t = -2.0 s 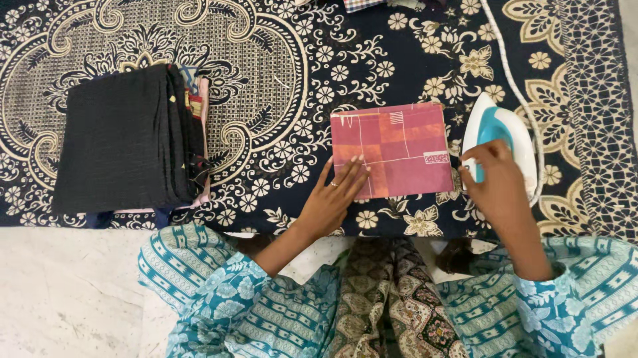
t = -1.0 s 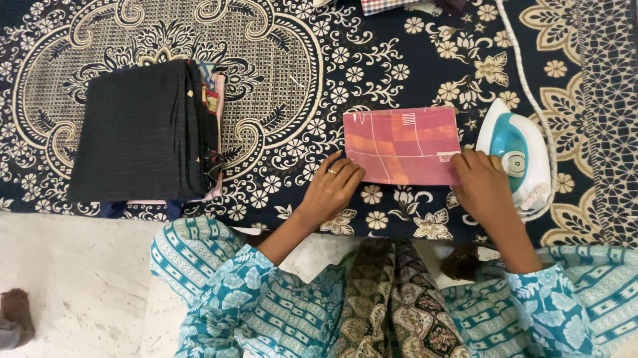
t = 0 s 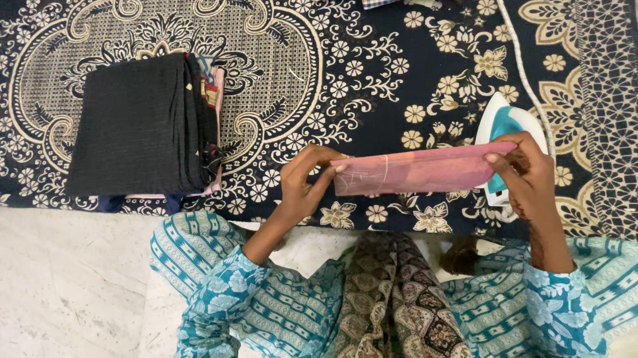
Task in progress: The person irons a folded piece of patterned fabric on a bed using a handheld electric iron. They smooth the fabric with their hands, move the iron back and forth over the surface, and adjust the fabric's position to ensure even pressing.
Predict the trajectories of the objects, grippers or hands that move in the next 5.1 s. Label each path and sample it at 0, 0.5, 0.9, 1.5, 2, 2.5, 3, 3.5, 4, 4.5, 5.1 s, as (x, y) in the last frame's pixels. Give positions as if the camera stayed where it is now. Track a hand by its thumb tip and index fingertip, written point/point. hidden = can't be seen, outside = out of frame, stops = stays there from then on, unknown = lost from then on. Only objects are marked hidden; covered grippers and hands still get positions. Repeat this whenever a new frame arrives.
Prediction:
folded pink patterned fabric: (419, 170) (395, 173) (390, 166) (379, 161) stops
white and teal electric iron: (510, 139) (510, 139) (510, 139) (501, 159) (500, 160) (431, 166) (429, 155) (422, 151) (425, 149) (426, 147) (413, 153)
left hand: (336, 164)/(337, 155) (342, 127)/(339, 124) (335, 123)/(331, 121) (341, 150)/(327, 125) (361, 176)/(345, 142) (351, 202)/(340, 144) stops
right hand: (490, 156)/(494, 149) (448, 145)/(444, 138) (440, 137)/(444, 125) (512, 144)/(536, 123) (509, 163)/(541, 131) (449, 177)/(466, 145) (439, 175)/(457, 139) (432, 174)/(446, 134) (425, 173)/(438, 135) (421, 170)/(432, 135) (414, 174)/(421, 143)

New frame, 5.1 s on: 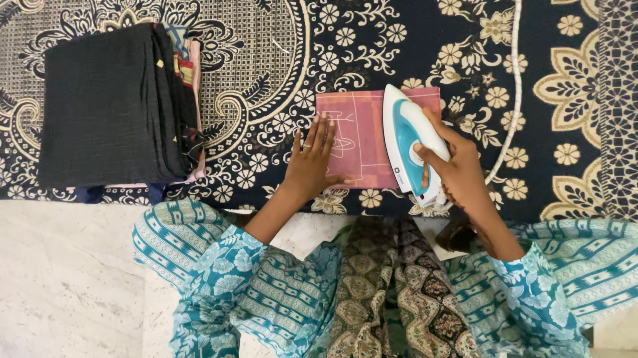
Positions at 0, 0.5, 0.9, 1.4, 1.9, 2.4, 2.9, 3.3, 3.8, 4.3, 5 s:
white and teal electric iron: (416, 145) (409, 148) (397, 149) (398, 156) (404, 163) (398, 164) (391, 165) (382, 166) (372, 168) (377, 165) (374, 161)
left hand: (349, 183)/(330, 123) (352, 183)/(329, 122) (346, 184)/(327, 126) (331, 184)/(318, 127) (324, 184)/(313, 129) (325, 190)/(315, 133) stops
right hand: (416, 152)/(423, 115) (411, 157)/(414, 118) (400, 158)/(396, 117) (411, 165)/(395, 129) (430, 176)/(424, 139) (445, 172)/(416, 148) (435, 169)/(401, 152) (425, 167)/(390, 152) (415, 173)/(381, 153) (416, 168)/(389, 150) (417, 166)/(389, 144)

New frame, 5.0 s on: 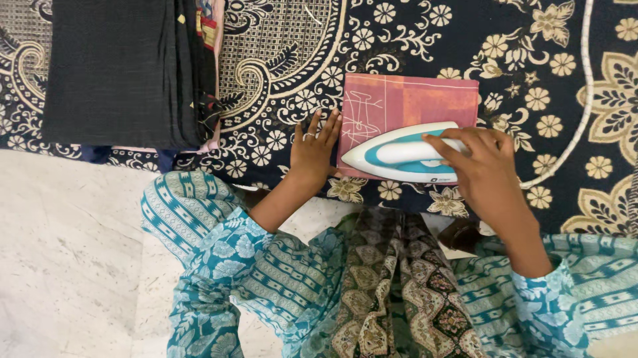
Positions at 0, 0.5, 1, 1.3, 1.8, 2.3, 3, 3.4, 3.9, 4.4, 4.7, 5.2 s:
white and teal electric iron: (409, 154) (414, 149) (411, 145) (411, 141) (413, 154) (419, 154) (408, 134) (400, 111) (406, 127) (414, 132) stops
left hand: (339, 179)/(339, 117) (339, 175)/(341, 116) (338, 177)/(339, 116) (337, 175)/(339, 115) (346, 176)/(337, 117) (394, 221)/(372, 170) (387, 219)/(373, 178) (387, 220)/(375, 174) (388, 219)/(376, 171) (383, 217)/(372, 176) (385, 214)/(370, 180) (388, 214)/(372, 178)
right hand: (453, 164)/(429, 138) (458, 157)/(435, 131) (451, 147)/(431, 122) (449, 150)/(429, 122) (436, 169)/(427, 135) (430, 166)/(426, 130) (422, 136)/(423, 103) (414, 114)/(422, 81) (418, 134)/(430, 98) (512, 189)/(498, 176) (539, 187)/(526, 180) (533, 176)/(521, 176)

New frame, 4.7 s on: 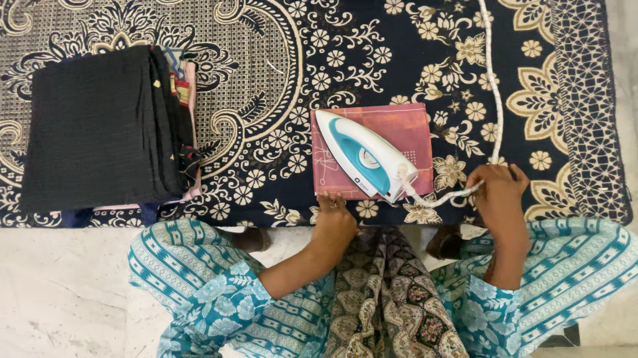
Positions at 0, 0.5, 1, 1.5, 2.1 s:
white and teal electric iron: (363, 156) (363, 156) (363, 156) (360, 154) (345, 134)
right hand: (482, 189)/(470, 184) (475, 180)/(464, 181) (475, 182)/(460, 174) (378, 174)/(383, 143) (359, 157)/(361, 117)

